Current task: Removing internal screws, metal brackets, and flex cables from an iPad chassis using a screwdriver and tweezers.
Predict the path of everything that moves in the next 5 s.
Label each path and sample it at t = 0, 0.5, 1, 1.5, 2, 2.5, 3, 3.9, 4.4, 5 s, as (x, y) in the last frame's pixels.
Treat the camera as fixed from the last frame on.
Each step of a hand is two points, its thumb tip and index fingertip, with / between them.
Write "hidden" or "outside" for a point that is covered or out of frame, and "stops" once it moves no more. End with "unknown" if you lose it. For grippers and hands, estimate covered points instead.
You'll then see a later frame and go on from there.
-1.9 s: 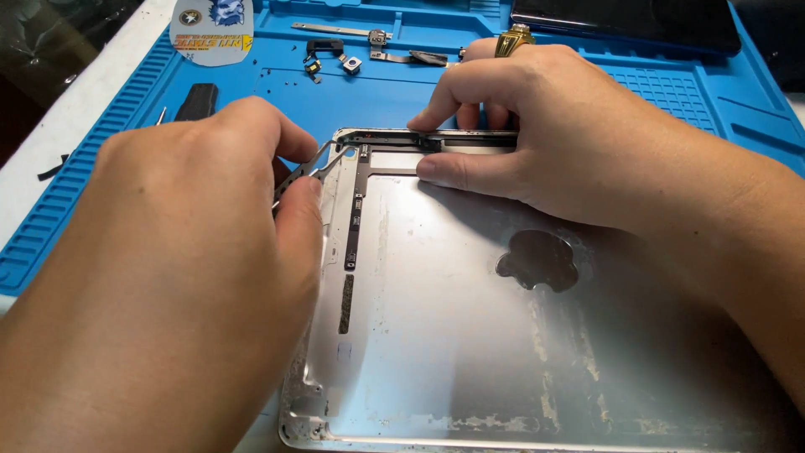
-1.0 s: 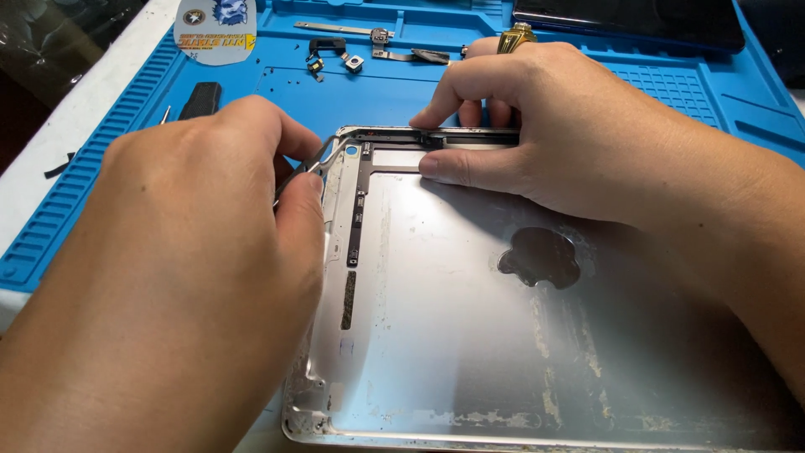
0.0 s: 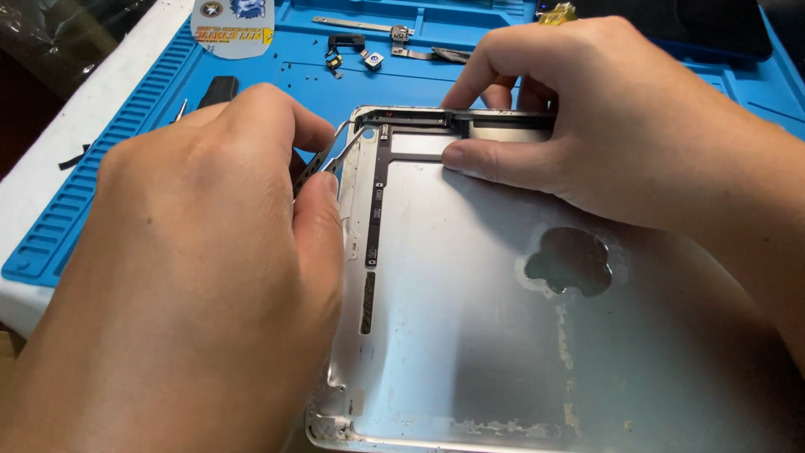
curved metal tweezers: (312, 169) (313, 159) (313, 164) (317, 158) (319, 158) (311, 163) (318, 170) (342, 173) (322, 167) (325, 170)
left hand: (311, 187)/(314, 170) (310, 187)/(312, 171) (306, 186)/(308, 170) (309, 185)/(315, 169) (309, 187)/(315, 171) (303, 187)/(309, 172) (303, 183)/(312, 170) (340, 190)/(347, 176) (317, 182)/(325, 167) (303, 177)/(318, 167)

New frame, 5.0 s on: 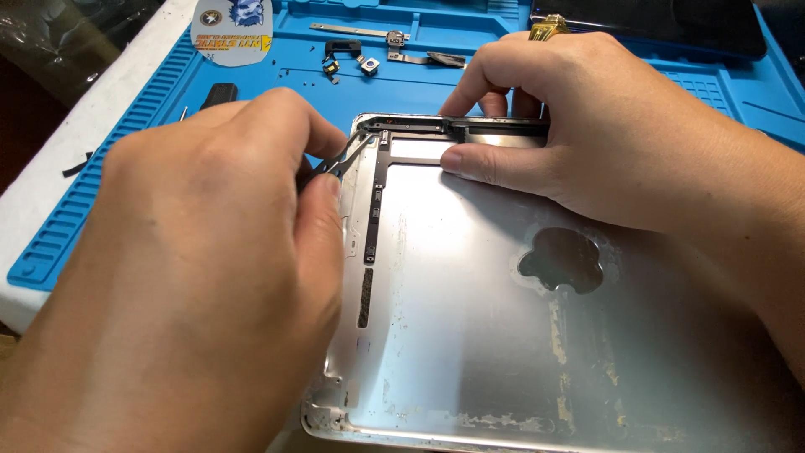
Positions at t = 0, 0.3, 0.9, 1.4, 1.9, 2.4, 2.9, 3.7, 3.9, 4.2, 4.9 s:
curved metal tweezers: (323, 170) (296, 156) (303, 158) (301, 160) (305, 154) (299, 152) (311, 158) (331, 148) (330, 150) (322, 155) (318, 148)
left hand: (301, 177)/(316, 168) (285, 164)/(306, 162) (290, 162)/(328, 180) (275, 155)/(326, 174) (271, 149)/(310, 182) (277, 157)/(289, 181) (313, 156)/(306, 160) (310, 166)/(302, 166) (307, 165)/(301, 168) (296, 153)/(294, 153) (270, 143)/(272, 140)

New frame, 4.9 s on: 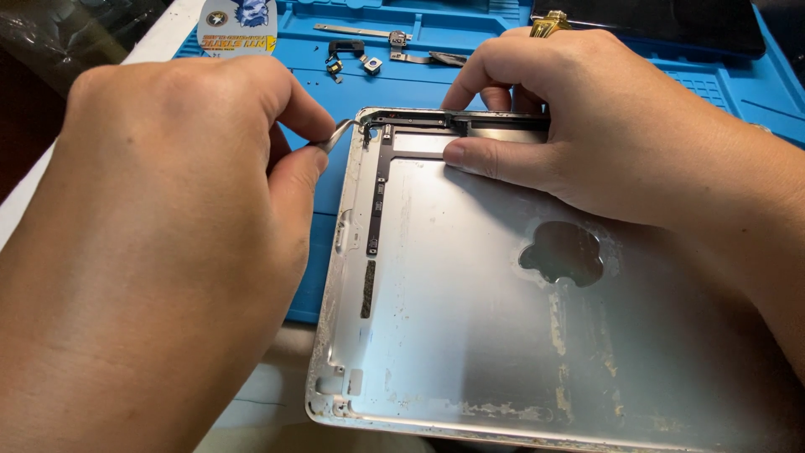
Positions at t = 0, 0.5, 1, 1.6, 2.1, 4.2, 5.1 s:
curved metal tweezers: (321, 145) (303, 138) (313, 151) (295, 119) (252, 98) (91, 147) (91, 147)
tiny metal bracket: hidden hidden (368, 138) (353, 105) (303, 97) stops
left hand: (274, 140)/(276, 137) (263, 141)/(269, 135) (249, 141)/(260, 135) (271, 86)/(284, 78) (246, 97)/(254, 85) unknown
right hand: (450, 157)/(454, 122) (451, 157)/(452, 123) (449, 160)/(451, 122) (452, 160)/(450, 123) (451, 168)/(446, 143) (457, 178)/(470, 144) (455, 183)/(469, 149)

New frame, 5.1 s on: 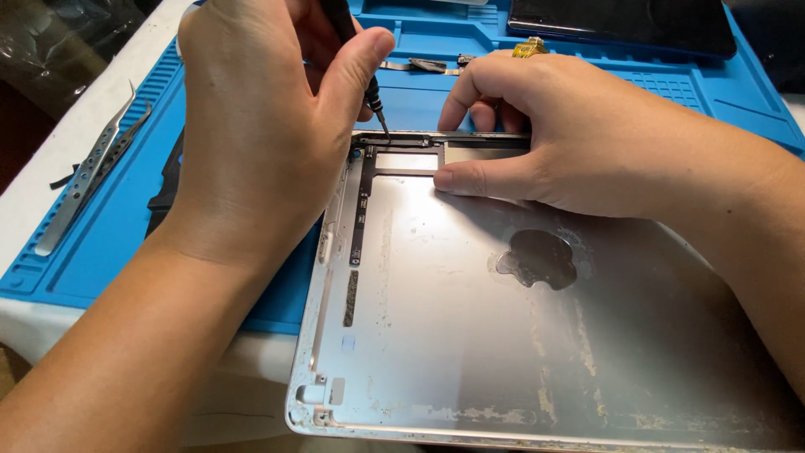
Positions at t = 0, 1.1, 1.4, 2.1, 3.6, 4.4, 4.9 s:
silver iPad chassis: (528, 282) (528, 303) stops
black precision screwdriver: (352, 45) (320, 32) (315, 42) (167, 6) (327, 45) (363, 41) (354, 42)
left hand: (394, 25)/(341, 28) (323, 41)/outside (318, 46)/outside outside (363, 71)/(302, 5) (370, 77)/outside (364, 63)/(340, 15)
right hand: (438, 184)/(451, 150) (446, 210)/(415, 174) stops

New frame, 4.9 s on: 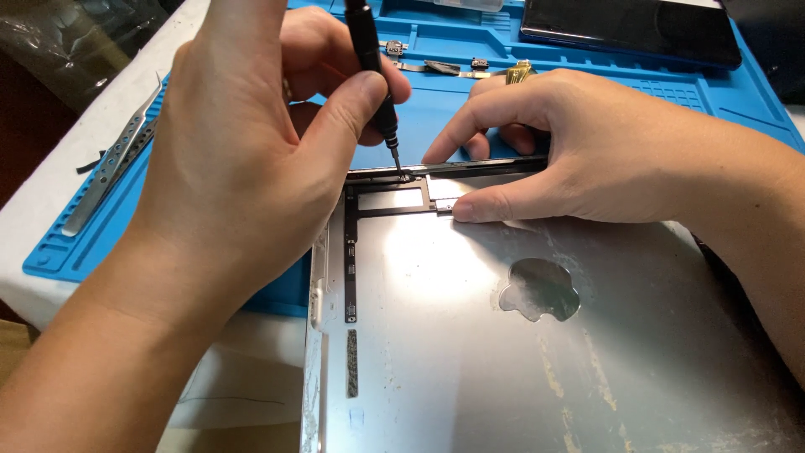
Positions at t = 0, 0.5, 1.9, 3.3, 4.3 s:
curved metal tweezers: (111, 161) (111, 161) hidden (134, 119) (340, 216)
black precision screwdriver: (369, 58) (378, 57) (270, 24) (186, 148) (186, 148)
left hand: (377, 79)/(356, 36) (381, 94)/outside (295, 61)/(232, 1) (147, 128)/(125, 136) (365, 223)/(353, 214)

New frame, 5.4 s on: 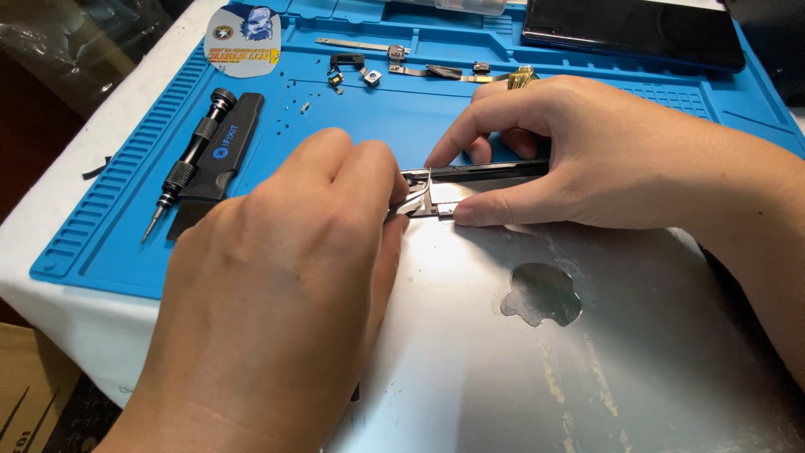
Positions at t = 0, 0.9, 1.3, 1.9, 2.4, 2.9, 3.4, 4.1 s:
curved metal tweezers: (400, 206) (375, 215) (413, 203) (377, 215) (368, 219) (371, 222) (397, 199) (392, 200)
left hand: (397, 224)/(364, 219) (394, 212)/(375, 204) (398, 217)/(373, 227) (397, 215)/(378, 208) (398, 226)/(368, 217) (384, 224)/(357, 244) (381, 218)/(353, 240) (377, 213)/(361, 226)

